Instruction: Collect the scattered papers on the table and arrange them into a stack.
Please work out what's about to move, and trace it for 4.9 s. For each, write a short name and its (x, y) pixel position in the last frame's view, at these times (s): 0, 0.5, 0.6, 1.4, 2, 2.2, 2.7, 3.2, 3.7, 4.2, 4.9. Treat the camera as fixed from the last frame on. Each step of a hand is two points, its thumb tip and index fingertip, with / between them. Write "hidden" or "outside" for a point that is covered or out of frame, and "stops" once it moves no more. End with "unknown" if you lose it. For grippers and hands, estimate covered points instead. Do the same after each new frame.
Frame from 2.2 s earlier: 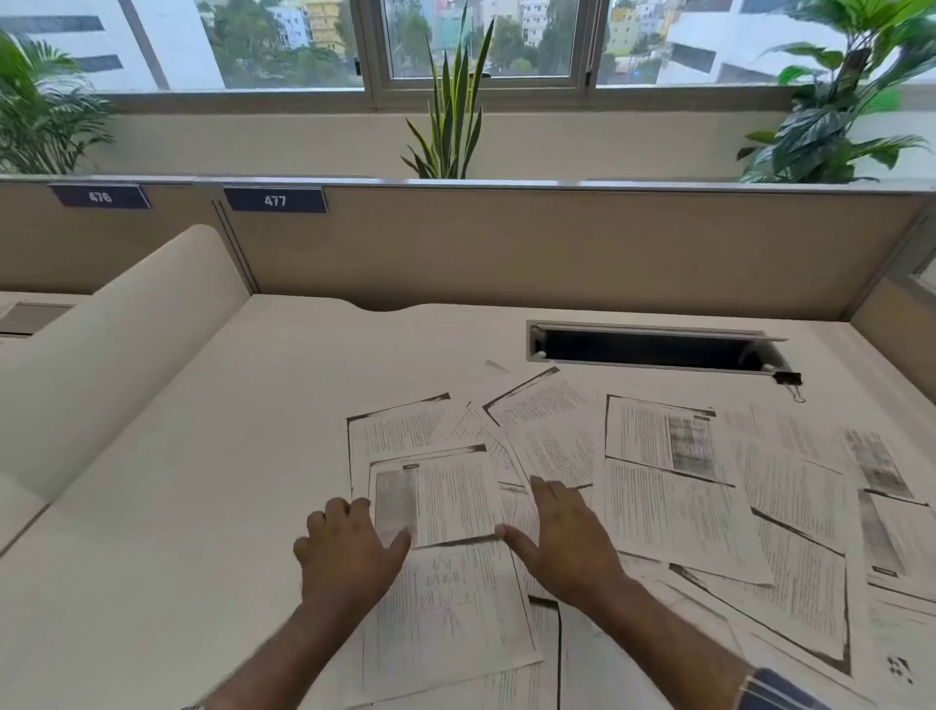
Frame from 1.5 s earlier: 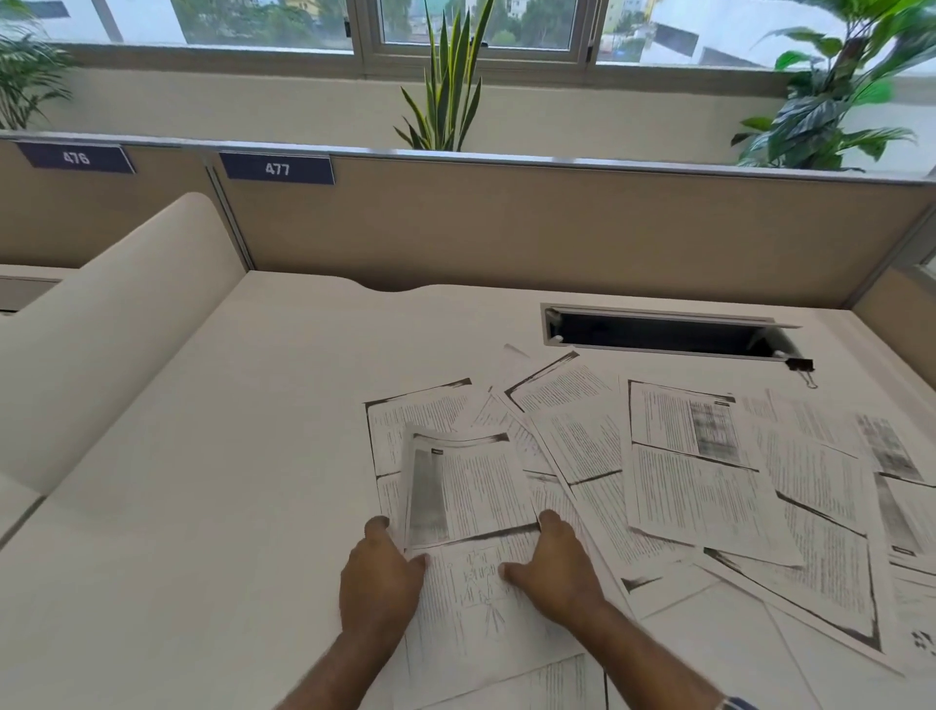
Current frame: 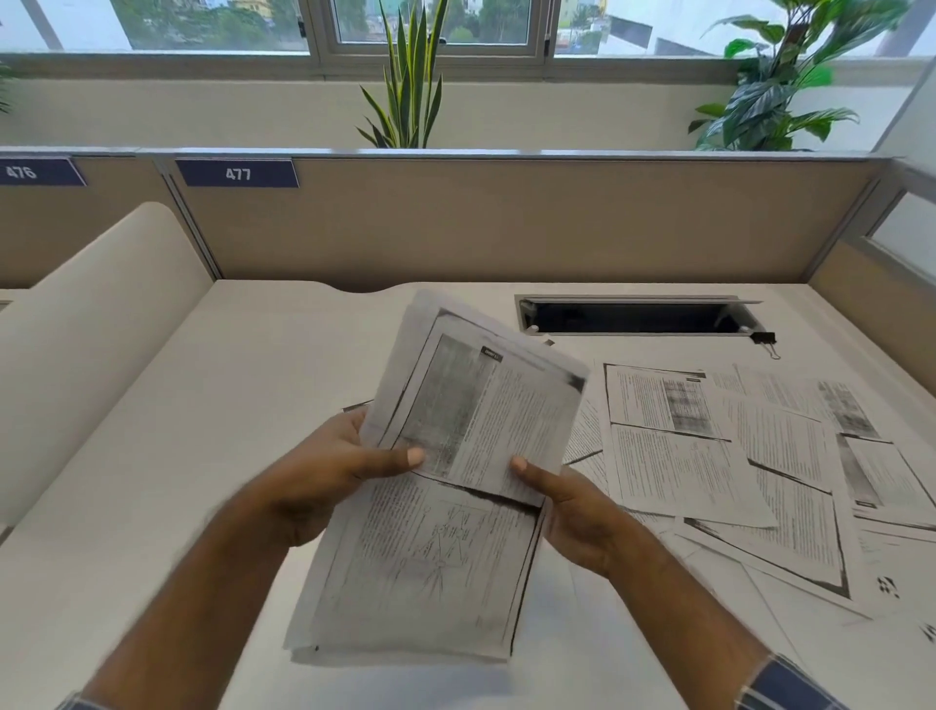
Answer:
stack of printed papers: (443, 483) (476, 397) (476, 430) (603, 414) (693, 454) (692, 454) (643, 463) (639, 463) (631, 469) (627, 404) (648, 379)
printed sheet with gray patch: (676, 439) (676, 439) (676, 439) (676, 439) (676, 439) (618, 375) hidden hidden hidden hidden hidden
printed sheet with dark corner: (585, 447) (585, 447) (585, 447) (585, 447) (585, 447) (585, 447) (571, 377) (603, 336) (589, 381) stops
left hand: (424, 464)/(434, 435) (428, 409)/(419, 391) (439, 435)/(429, 415) (538, 411)/(533, 400) (647, 441)/(633, 423) (644, 442)/(631, 426) (587, 459)/(565, 450) (591, 442)/(555, 412) (583, 478)/(575, 453) (561, 431)/(564, 409) (597, 376)/(583, 337)
right hand: (509, 467)/(498, 453) (516, 420)/(520, 402) (512, 447)/(514, 429) (644, 427)/(651, 409) (720, 460)/(737, 448) (725, 449)/(739, 439) (682, 450)/(666, 426) (674, 464)/(660, 440) (664, 474)/(651, 444) (679, 403)/(667, 371) (698, 375)/(692, 337)

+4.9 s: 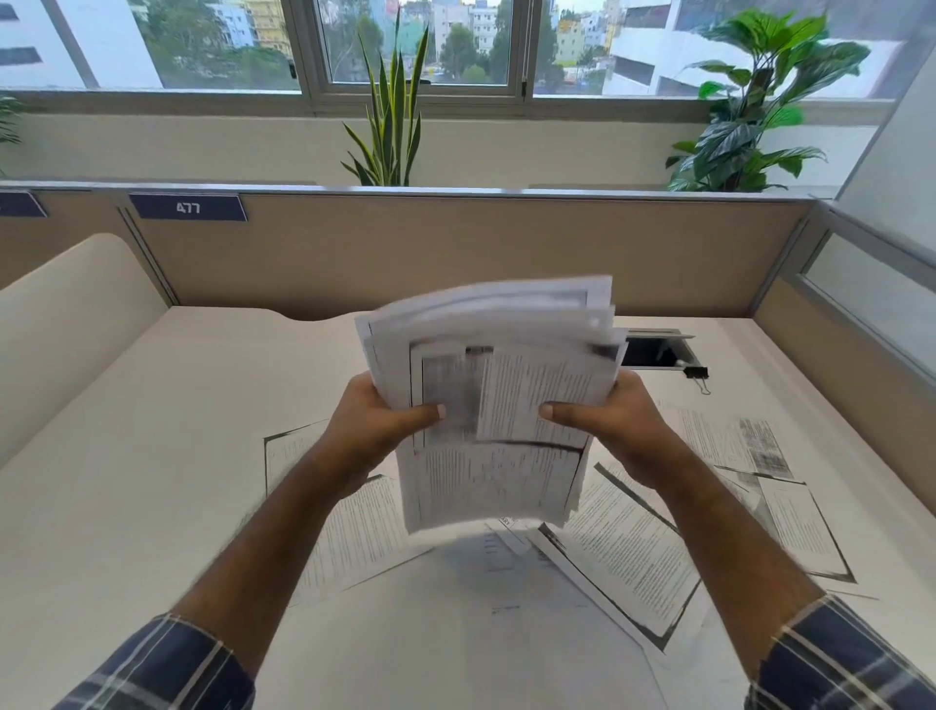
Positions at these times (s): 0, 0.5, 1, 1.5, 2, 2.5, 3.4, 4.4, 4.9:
stack of printed papers: (493, 417) (501, 451) (507, 444) (508, 450) (513, 465) (506, 432) (493, 385) (575, 459) (643, 546)
printed sheet with dark corner: (436, 418) (436, 418) (436, 418) (436, 418) (435, 390) (448, 348) hidden hidden hidden
left hand: (445, 413)/(445, 374) (459, 463)/(455, 436) (467, 447)/(468, 439) (464, 465)/(446, 469) (466, 451)/(464, 450) (455, 422)/(460, 407) (429, 396)/(438, 365) (516, 428)/(518, 427) (589, 506)/(586, 493)
right hand: (546, 413)/(546, 376) (543, 466)/(541, 445) (548, 451)/(551, 430) (543, 426)/(535, 416) (543, 447)/(543, 440) (530, 435)/(528, 421) (537, 402)/(539, 375) (619, 472)/(629, 448) (691, 552)/(702, 534)

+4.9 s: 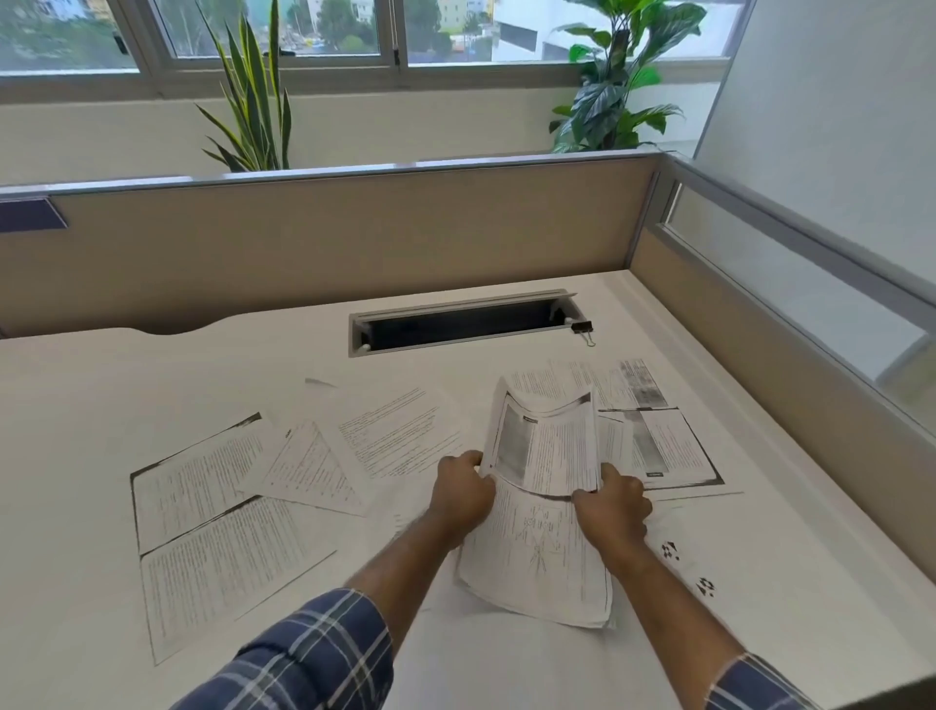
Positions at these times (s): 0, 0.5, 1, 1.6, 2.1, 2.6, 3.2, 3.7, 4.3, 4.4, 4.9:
stack of printed papers: (541, 501) (498, 471) (416, 436) (394, 454) (405, 421) (427, 410) (419, 424) (398, 442) (400, 444) (402, 447) (413, 455)
printed sheet with dark border: (216, 520) (216, 520) (216, 520) (216, 520) (216, 520) (221, 519) (231, 519) (233, 522) (240, 492) (228, 468) (259, 495)
handwritten sheet: (310, 466) (310, 466) (310, 466) (310, 466) (310, 466) (310, 466) (291, 456) (249, 471) (229, 440) (218, 431) (246, 446)
left hand: (488, 475)/(486, 462) (453, 483)/(466, 451) (363, 456)/(362, 420) (348, 459)/(343, 436) (278, 471)/(264, 464) (312, 480)/(251, 473) (288, 472)/(204, 468) (226, 509)/(129, 514) (204, 453)/(211, 466) (188, 428)/(198, 454) (272, 472)/(220, 476)
right hand: (582, 496)/(593, 477) (534, 466)/(539, 448) (462, 435)/(462, 405) (438, 452)/(432, 432) (448, 408)/(449, 389) (462, 398)/(462, 379) (453, 412)/(455, 392) (431, 424)/(431, 404) (432, 427)/(431, 409) (432, 430)/(429, 411) (444, 439)/(442, 418)

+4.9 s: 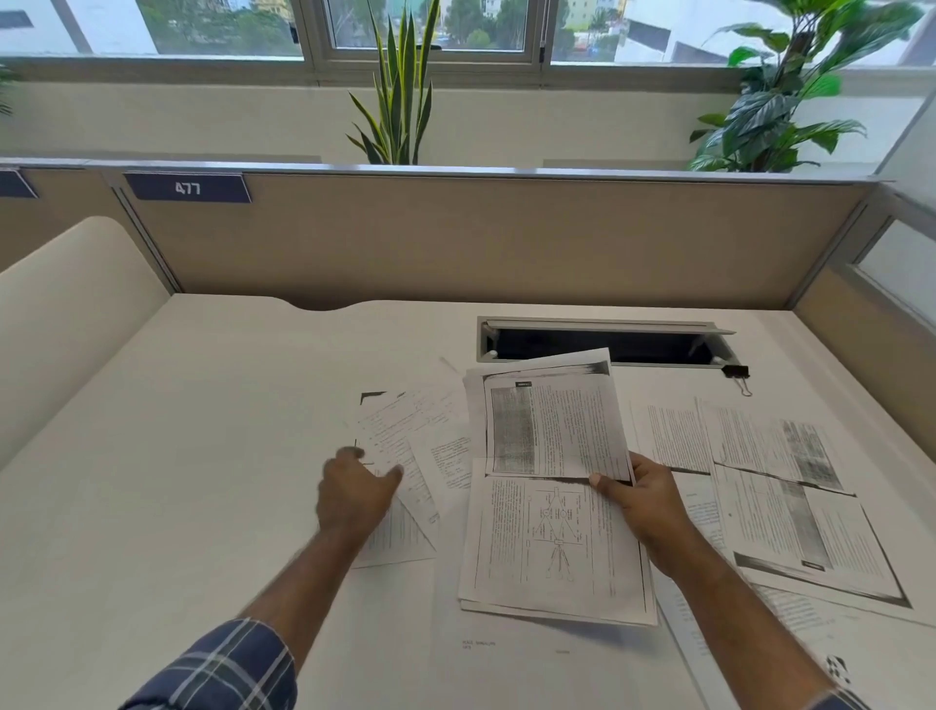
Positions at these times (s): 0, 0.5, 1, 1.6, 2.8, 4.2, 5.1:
stack of printed papers: (553, 486) (544, 513) (539, 520) (541, 520) (562, 446) (525, 479) (518, 498)
printed sheet with dark border: (392, 490) (400, 477) (403, 476) (409, 471) (417, 522) stops
handwritten sheet: (402, 447) (429, 410) (440, 404) (446, 403) (464, 289) hidden hidden
left hand: (406, 470)/(356, 461) (450, 475)/(375, 446) (446, 476)/(388, 467) (435, 472)/(391, 457) (420, 315)/(423, 333) (482, 447)/(482, 411) (477, 515)/(472, 493)
right hand: (590, 476)/(590, 454) (578, 499)/(576, 477) (572, 506)/(570, 486) (571, 507)/(569, 487) (604, 448)/(608, 433) (589, 455)/(603, 423) (553, 533)/(557, 508)

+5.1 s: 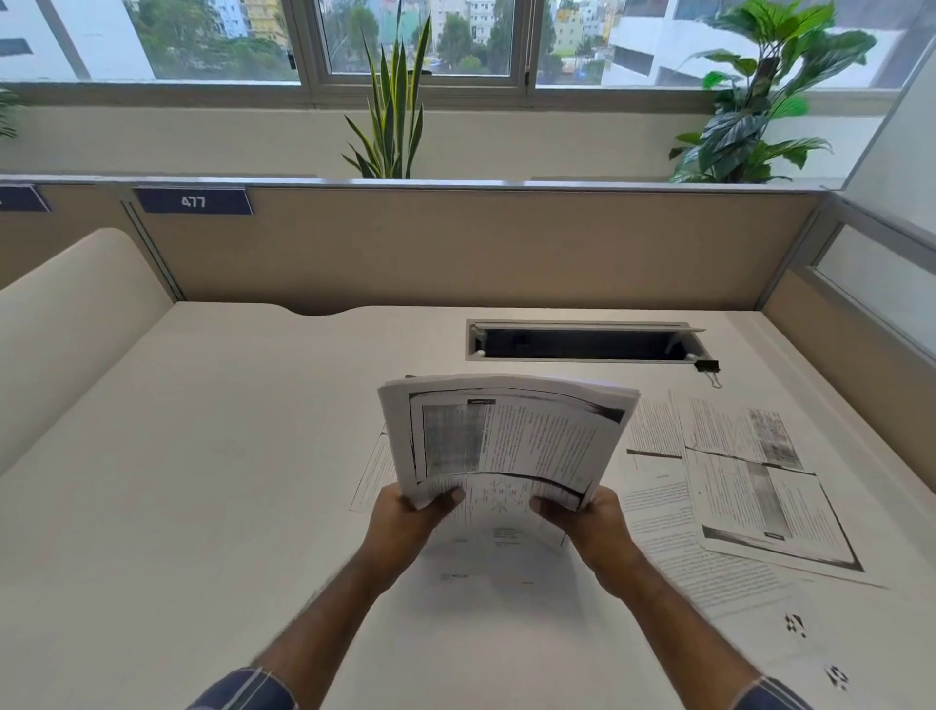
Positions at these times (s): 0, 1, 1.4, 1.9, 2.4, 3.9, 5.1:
stack of printed papers: (500, 471) (505, 536) (495, 464) (452, 442) (453, 462) (468, 444) (523, 481)
left hand: (463, 487)/(458, 467) (452, 523)/(439, 516) (445, 459)/(435, 421) (402, 427)/(405, 398) (407, 448)/(375, 439) (409, 446)/(424, 416) (458, 381)/(446, 396)
right hand: (532, 504)/(536, 480) (544, 545)/(560, 517) (534, 482)/(541, 453) (484, 439)/(514, 405) (498, 465)/(510, 430) (513, 441)/(519, 414) (620, 389)/(593, 393)

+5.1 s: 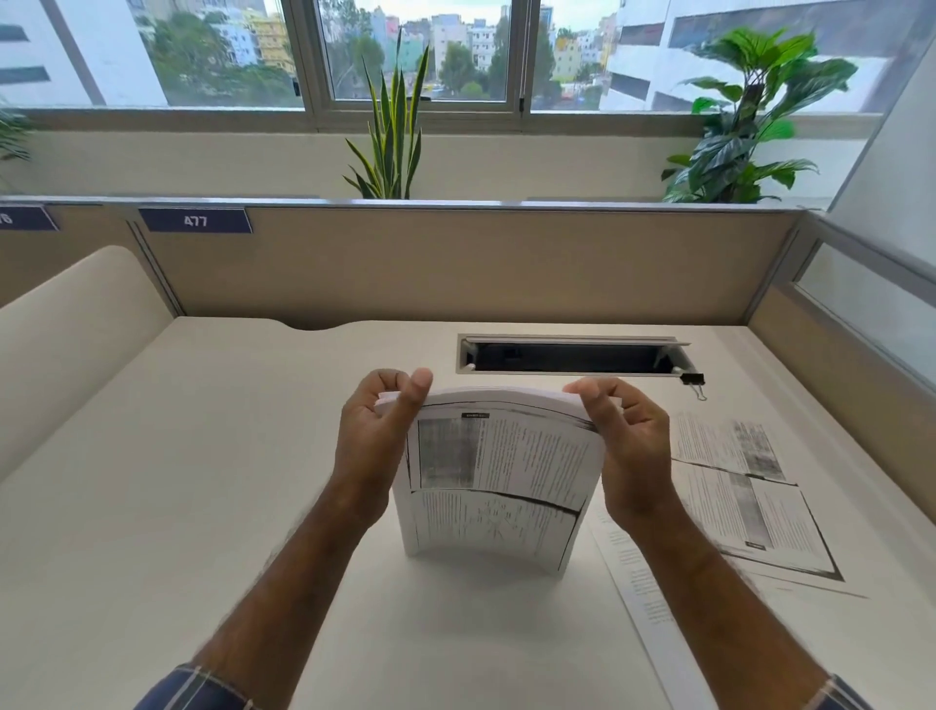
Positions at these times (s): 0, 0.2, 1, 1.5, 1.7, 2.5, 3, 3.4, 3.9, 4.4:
stack of printed papers: (494, 483) (494, 484) (504, 479) (486, 504) (484, 513) (492, 521) (497, 526) (502, 534) (495, 535) (523, 510)
printed sheet with long gray band: (739, 483) (739, 483) (739, 483) (739, 483) (732, 487) (693, 494) (667, 490) (508, 474) (484, 500) (519, 484)
text sheet with black logos: (651, 593) (651, 593) (651, 593) (714, 593) (696, 593) (632, 541) stops
left hand: (432, 387)/(424, 402) (454, 458)/(451, 424) (454, 495)/(463, 487) (433, 503)/(446, 502) (434, 513)/(446, 511) (439, 522)/(450, 519) (449, 519)/(458, 517) (459, 497)/(473, 509) (462, 507)/(468, 500) (477, 502)/(490, 488)
right hand: (585, 395)/(564, 399) (548, 459)/(542, 430) (530, 517)/(536, 490) (613, 541)/(630, 531) (611, 555)/(618, 523) (612, 514)/(636, 507) (637, 514)/(624, 489) (517, 565)/(492, 532) (504, 545)/(506, 513) (566, 502)/(546, 499)

